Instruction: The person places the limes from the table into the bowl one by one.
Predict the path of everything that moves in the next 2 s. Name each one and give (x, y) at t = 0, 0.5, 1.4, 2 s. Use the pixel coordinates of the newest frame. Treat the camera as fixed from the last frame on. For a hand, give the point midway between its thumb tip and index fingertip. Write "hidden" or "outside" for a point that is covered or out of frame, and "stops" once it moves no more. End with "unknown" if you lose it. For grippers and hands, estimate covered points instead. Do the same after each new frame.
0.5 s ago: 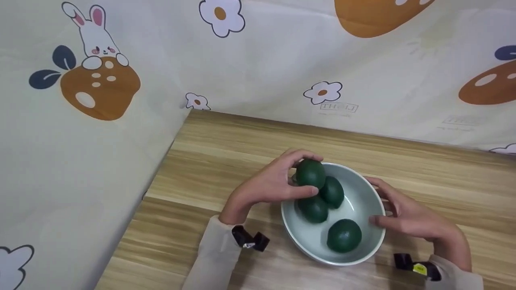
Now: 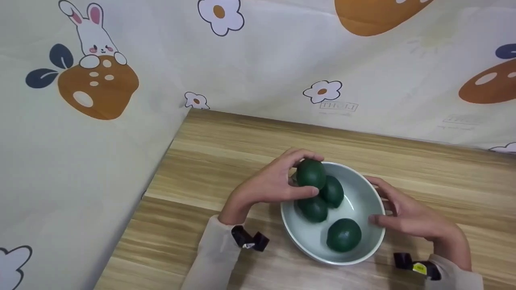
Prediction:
dark green lime: (310, 175) (315, 177) (318, 182) (316, 184)
left hand: (317, 179) (322, 182) (325, 187) (323, 189)

